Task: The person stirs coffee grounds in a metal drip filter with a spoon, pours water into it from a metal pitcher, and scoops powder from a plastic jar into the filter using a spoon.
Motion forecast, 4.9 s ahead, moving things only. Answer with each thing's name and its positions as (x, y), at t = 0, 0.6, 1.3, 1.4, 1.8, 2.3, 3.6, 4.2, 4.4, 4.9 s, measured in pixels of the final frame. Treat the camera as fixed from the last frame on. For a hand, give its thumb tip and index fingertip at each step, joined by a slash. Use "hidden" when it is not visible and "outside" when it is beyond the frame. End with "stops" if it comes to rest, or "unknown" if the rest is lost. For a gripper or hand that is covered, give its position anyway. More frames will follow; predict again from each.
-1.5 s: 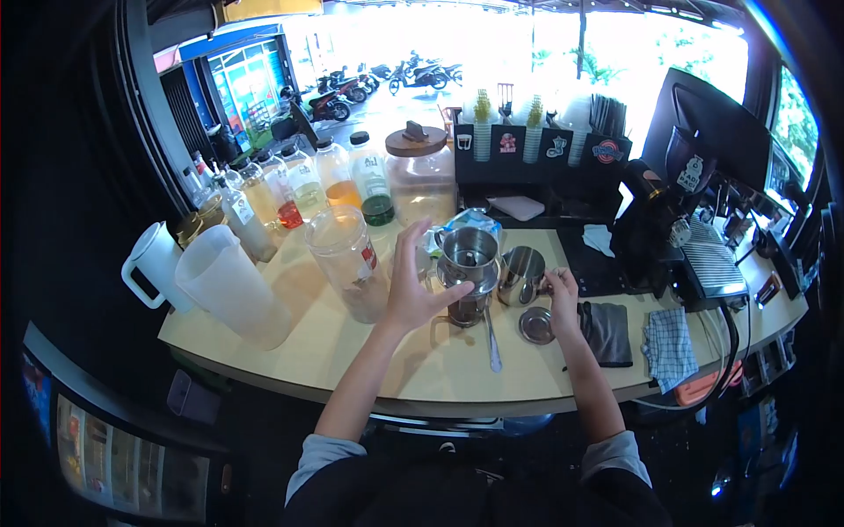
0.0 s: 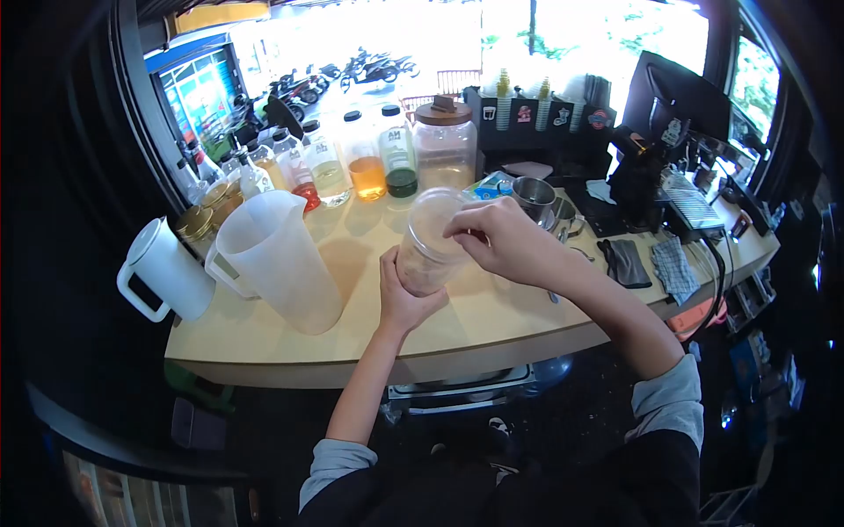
clear plastic jar: (430, 248) (467, 274) (464, 276) (464, 276) (469, 275) (469, 274) (432, 237) (395, 220) stops
white plastic spoon: hidden hidden hidden hidden hidden (469, 276) (511, 198) (559, 167) stops
left hand: (442, 289)/(404, 249) (450, 308)/(432, 254) (449, 308)/(430, 252) (449, 307)/(431, 253) (450, 307)/(432, 253) (450, 304)/(430, 252) (441, 285)/(399, 247) (426, 262)/(379, 241) (417, 266)/(374, 249) (544, 214)/(515, 159)
right hand: (462, 238)/(455, 236) (475, 292)/(462, 288) (483, 281)/(483, 278) (485, 280)/(483, 277) (488, 282)/(482, 279) (501, 269)/(503, 268) (555, 194)/(557, 204) (589, 164)/(589, 171) (590, 168)/(590, 174) (590, 166)/(591, 167)

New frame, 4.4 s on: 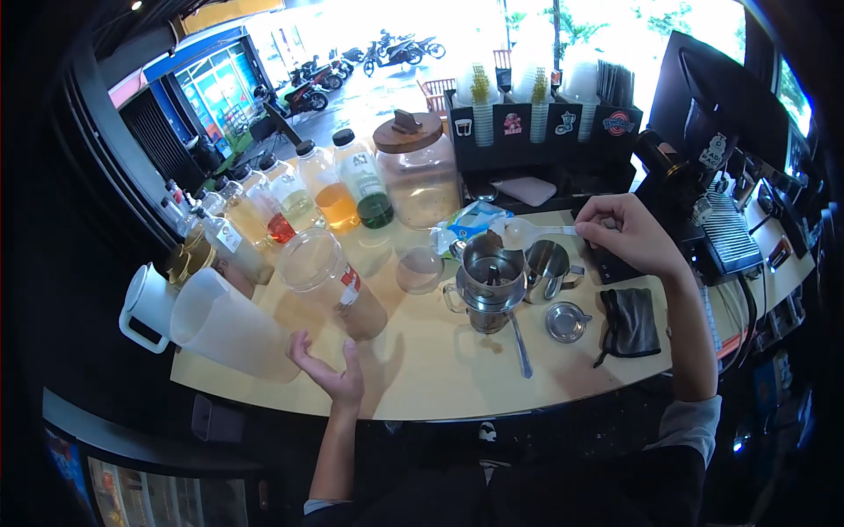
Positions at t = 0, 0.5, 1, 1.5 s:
white plastic spoon: (535, 232) (539, 226) (527, 240) (528, 252)
left hand: (356, 341)/(306, 328) (506, 292)/(468, 215) (508, 298)/(472, 217) (508, 299)/(473, 218)
right hand: (579, 229)/(581, 235) (579, 227)/(583, 225) (571, 240)/(573, 238) (577, 252)/(580, 246)

